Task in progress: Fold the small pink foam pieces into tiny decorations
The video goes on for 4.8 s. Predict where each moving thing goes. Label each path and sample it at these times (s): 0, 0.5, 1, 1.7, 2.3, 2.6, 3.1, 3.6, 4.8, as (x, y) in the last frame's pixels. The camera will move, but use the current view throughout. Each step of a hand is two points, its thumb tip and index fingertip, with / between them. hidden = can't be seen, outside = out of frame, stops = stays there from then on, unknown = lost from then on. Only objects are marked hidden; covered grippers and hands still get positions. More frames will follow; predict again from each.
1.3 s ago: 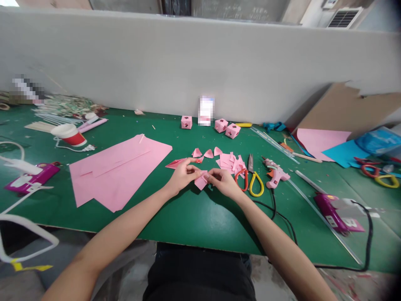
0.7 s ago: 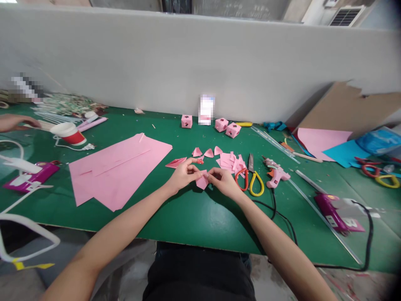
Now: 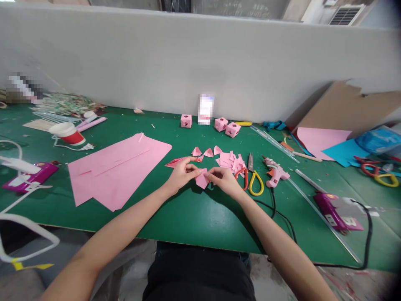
small folded pink piece: (202, 180) (202, 180) (202, 180) (201, 178) (200, 180) (199, 177) (200, 168) (201, 170) (203, 172)

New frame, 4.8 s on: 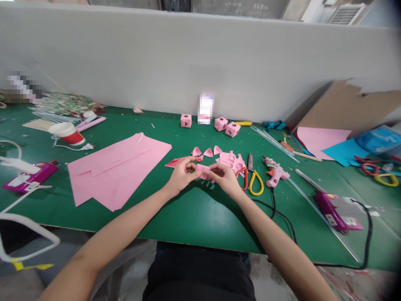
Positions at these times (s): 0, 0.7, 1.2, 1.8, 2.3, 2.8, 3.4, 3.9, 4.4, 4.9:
right hand: (204, 172)/(207, 173) (206, 172)/(206, 171) (206, 170)/(209, 173) (203, 173)/(207, 179) (202, 174)/(204, 179) (202, 174)/(203, 180) (202, 175)/(202, 180) (203, 174)/(204, 179) (202, 175)/(201, 181) (202, 174)/(203, 175)

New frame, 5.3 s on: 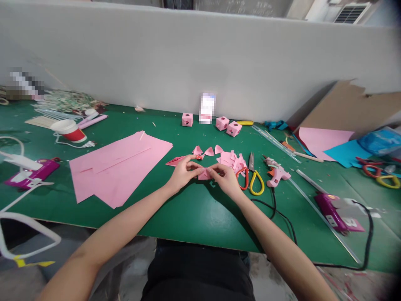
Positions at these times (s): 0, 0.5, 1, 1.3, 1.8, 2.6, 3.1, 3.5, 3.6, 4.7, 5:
small folded pink piece: (204, 175) (204, 173) (206, 173) (205, 172) (205, 166) (207, 165) (208, 168) stops
small folded pink piece: (175, 161) (175, 161) (175, 161) (175, 161) (175, 161) (180, 161) (182, 160) (194, 169) (196, 169) (193, 162) (195, 161)
left hand: (205, 169)/(200, 159) (204, 168)/(199, 159) (206, 171)/(203, 162) (204, 170)/(201, 161) (206, 171)/(203, 161) (194, 157)/(190, 150) (177, 163)/(183, 151) (195, 167)/(200, 159) (196, 167)/(200, 159) (186, 162)/(191, 144) (193, 162)/(197, 146)
right hand: (207, 169)/(207, 173) (208, 169)/(209, 174) (211, 168)/(213, 174) (209, 167)/(210, 172) (207, 169)/(210, 176) (214, 164)/(216, 170) (215, 166)/(219, 170) (214, 167)/(217, 172) (214, 167)/(215, 171) (210, 170)/(210, 174) (210, 170)/(209, 173)

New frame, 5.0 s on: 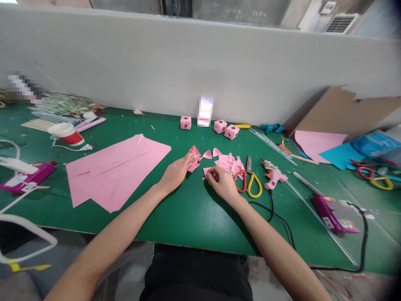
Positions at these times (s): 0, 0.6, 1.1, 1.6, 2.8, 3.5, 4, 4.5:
small folded pink piece: (193, 165) (199, 176) (199, 172) (199, 171) (206, 170) (208, 170) (208, 171) (211, 194)
left hand: (191, 165)/(195, 149) (201, 174)/(203, 165) (196, 170)/(198, 159) (197, 170)/(197, 157) (203, 178)/(204, 164) (204, 179)/(204, 166) (203, 176)/(203, 165) (202, 184)/(206, 168)
right hand: (208, 173)/(207, 175) (204, 172)/(203, 170) (207, 169)/(204, 171) (207, 170)/(203, 172) (205, 173)/(203, 175) (205, 173)/(207, 176) (204, 174)/(206, 176) (213, 173)/(211, 165)

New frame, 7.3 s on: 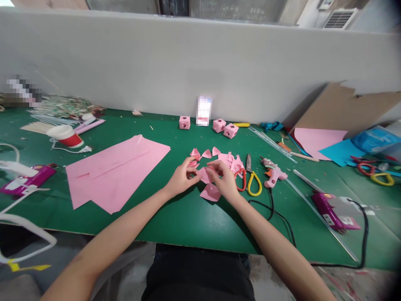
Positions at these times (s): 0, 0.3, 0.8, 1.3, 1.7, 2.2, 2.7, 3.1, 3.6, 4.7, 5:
left hand: (202, 176)/(199, 159) (203, 177)/(197, 157) (202, 173)/(195, 154) (202, 172)/(194, 152) (202, 173)/(196, 152) (201, 172)/(195, 156) (200, 171)/(196, 158) (202, 174)/(196, 157) (199, 170)/(194, 159) (198, 175)/(202, 162) (203, 179)/(206, 165)
right hand: (208, 169)/(208, 165) (210, 169)/(209, 163) (203, 174)/(202, 168) (203, 173)/(202, 167) (203, 172)/(202, 170) (202, 174)/(201, 172) (203, 174)/(201, 170) (207, 170)/(209, 158) (207, 171)/(207, 171) (200, 176)/(201, 171) (203, 174)/(203, 173)

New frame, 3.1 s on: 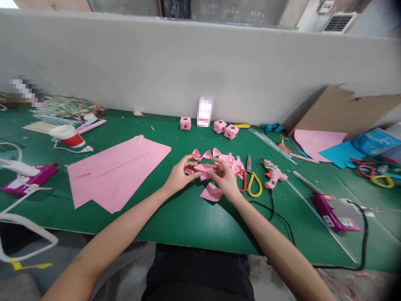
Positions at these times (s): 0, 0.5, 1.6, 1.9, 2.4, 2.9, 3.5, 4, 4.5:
small folded pink piece: (204, 171) (202, 172) (200, 173) (202, 174) (203, 177) (202, 175) (202, 177) (202, 180) (202, 181)
left hand: (203, 174)/(197, 158) (200, 170)/(195, 160) (199, 176)/(203, 163) (203, 180)/(206, 166) (202, 174)/(200, 163) (202, 173)/(198, 161) (203, 177)/(203, 163) stops
right hand: (208, 171)/(210, 159) (208, 171)/(207, 172) (201, 177)/(202, 171) (204, 174)/(204, 173) (205, 171)/(202, 172) (208, 169)/(204, 171) (204, 175)/(204, 175) stops

